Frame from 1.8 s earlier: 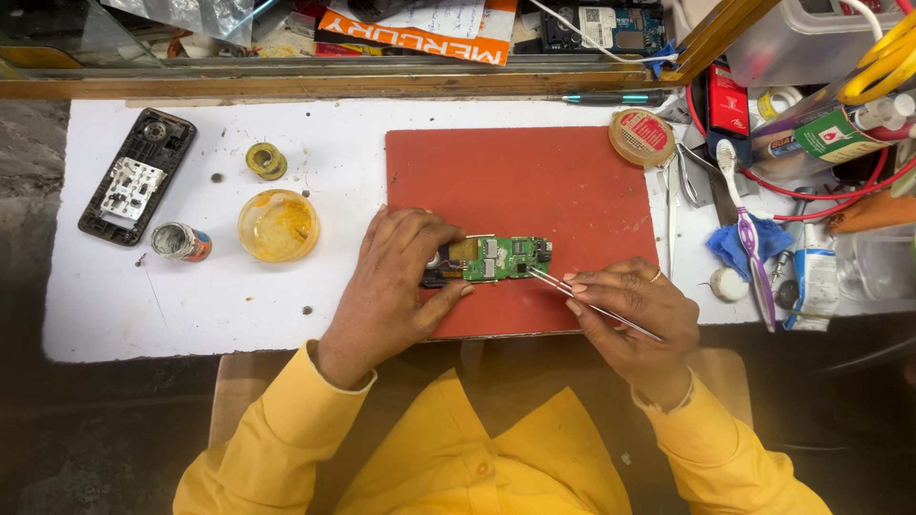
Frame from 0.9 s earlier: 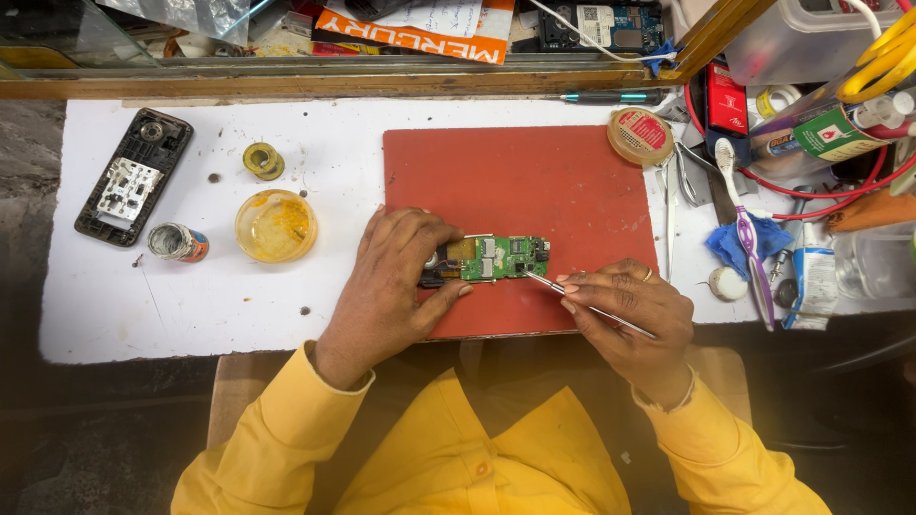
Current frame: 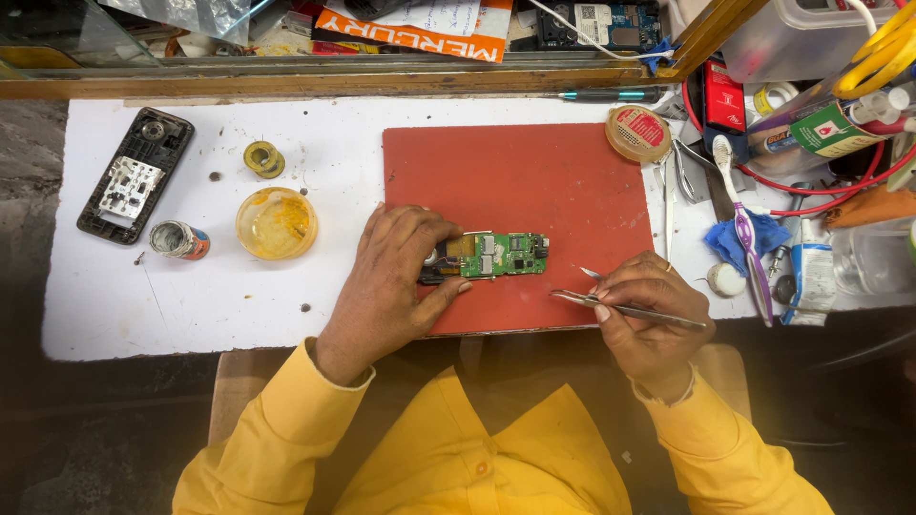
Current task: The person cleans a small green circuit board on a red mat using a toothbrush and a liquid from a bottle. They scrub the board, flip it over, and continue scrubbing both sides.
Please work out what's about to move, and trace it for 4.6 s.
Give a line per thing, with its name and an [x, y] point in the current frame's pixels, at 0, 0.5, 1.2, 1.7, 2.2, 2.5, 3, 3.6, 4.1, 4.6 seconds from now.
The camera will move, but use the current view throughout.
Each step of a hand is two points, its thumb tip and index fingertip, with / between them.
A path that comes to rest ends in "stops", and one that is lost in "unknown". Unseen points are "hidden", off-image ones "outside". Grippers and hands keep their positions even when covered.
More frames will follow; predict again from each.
metal tweezers: [630, 310] [636, 305] [661, 311] [669, 301] [657, 304] [667, 298] [677, 293] [619, 277] [654, 185] [748, 266]
small metal blade: [590, 273] [590, 273] [590, 273] [590, 273] [590, 273] [593, 266] [594, 261] [591, 264] [613, 235] [639, 201]
right hand: [597, 296]/[608, 294] [606, 295]/[616, 290] [632, 289]/[640, 293] [641, 280]/[652, 281] [626, 279]/[631, 283] [642, 278]/[648, 281] [654, 267]/[664, 262] [606, 269]/[603, 253] [652, 195]/[667, 191] [787, 228]/[717, 209]

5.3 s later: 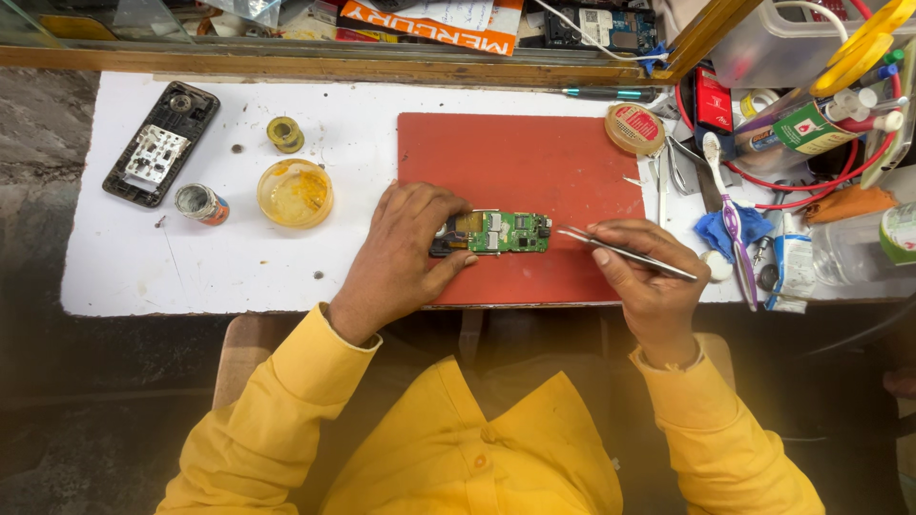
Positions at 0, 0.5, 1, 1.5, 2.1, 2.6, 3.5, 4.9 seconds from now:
metal tweezers: [628, 255] [595, 281] [589, 278] stops
right hand: [599, 251]/[602, 232] [564, 271]/[569, 258] [560, 270]/[568, 259] [561, 268]/[566, 257] [559, 268]/[567, 259] [561, 271]/[567, 263] [562, 271]/[567, 262] [562, 264]/[569, 256]

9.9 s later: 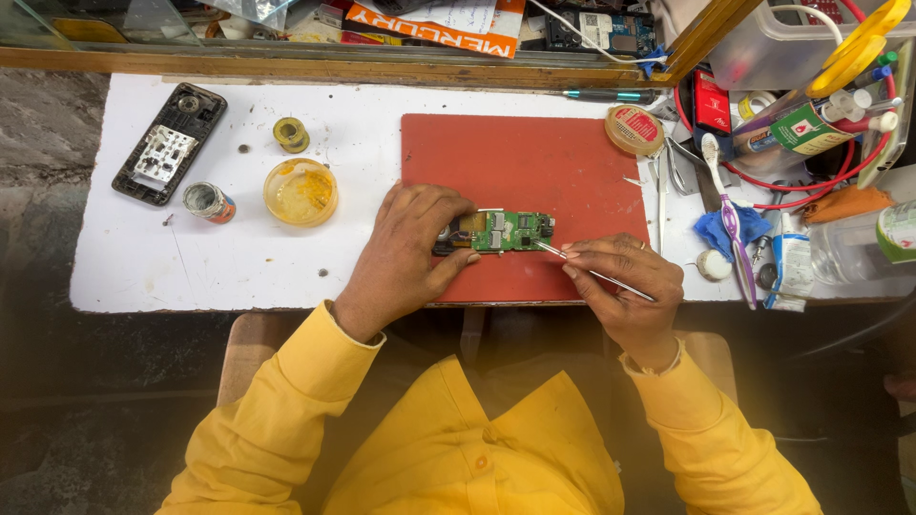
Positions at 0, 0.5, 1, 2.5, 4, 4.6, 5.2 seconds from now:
metal tweezers: [595, 272] [607, 269] [544, 291] [625, 174] stops
purple and white toothbrush: [728, 220] [728, 220] [728, 220] [722, 154] hidden [603, 428] [550, 299]
left hand: [475, 259]/[468, 216] [473, 258]/[467, 215] [473, 256]/[468, 212] [476, 255]/[469, 211] [476, 256]/[470, 215] [493, 274]/[500, 233] [494, 273]/[494, 237]
right hand: [568, 263]/[574, 254] [579, 262]/[587, 252] [545, 263]/[534, 240] [707, 159]/[736, 142] outside [656, 384]/[617, 373] [568, 361]/[571, 321]

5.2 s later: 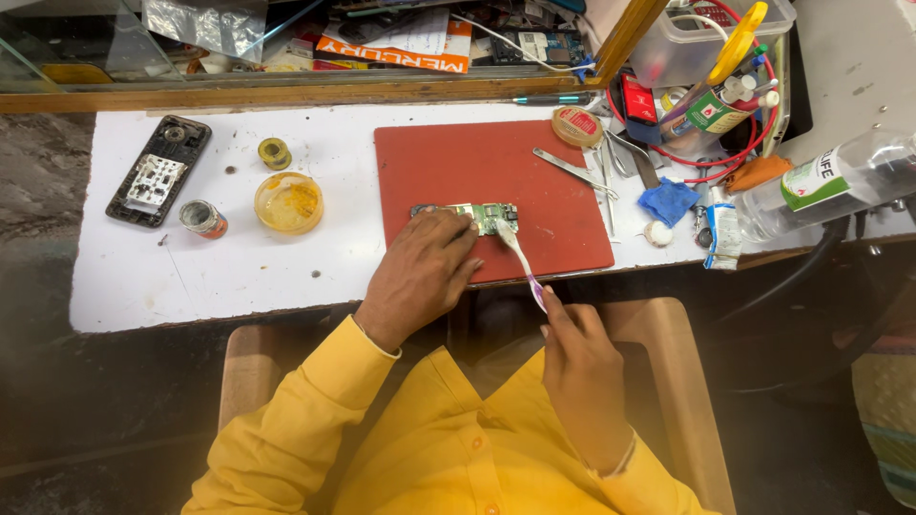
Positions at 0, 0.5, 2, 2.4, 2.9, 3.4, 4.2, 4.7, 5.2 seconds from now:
purple and white toothbrush: [530, 278] [517, 288] [515, 266] [500, 256] [503, 284] [526, 281] [519, 285] [518, 282] [499, 262]
right hand: [550, 334]/[549, 298] [532, 334]/[524, 286] [525, 322]/[521, 272] [511, 320]/[509, 267] [513, 330]/[508, 278] [536, 332]/[530, 288] [529, 333]/[525, 288] [531, 331]/[524, 287] [512, 314]/[505, 272]

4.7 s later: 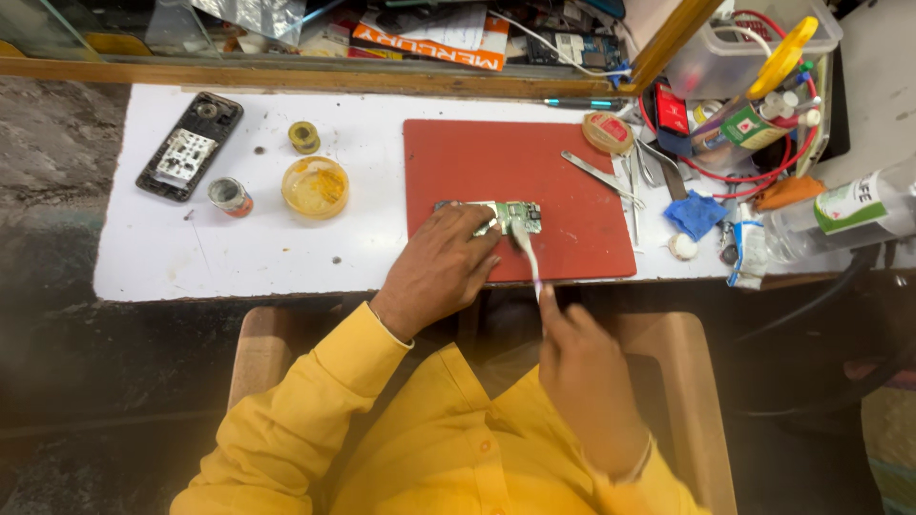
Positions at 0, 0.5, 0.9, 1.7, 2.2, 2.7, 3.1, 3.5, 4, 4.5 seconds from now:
purple and white toothbrush: [537, 282] [520, 260] [538, 271] [543, 288] [544, 277] [536, 262] [530, 260] [525, 260] [524, 276] [536, 280]
right hand: [547, 331]/[542, 287] [529, 313]/[525, 271] [546, 325]/[544, 278] [551, 337]/[548, 290] [549, 321]/[542, 286] [551, 316]/[548, 275] [550, 316]/[547, 272] [544, 320]/[542, 274] [541, 321]/[537, 276] [546, 325]/[533, 285]

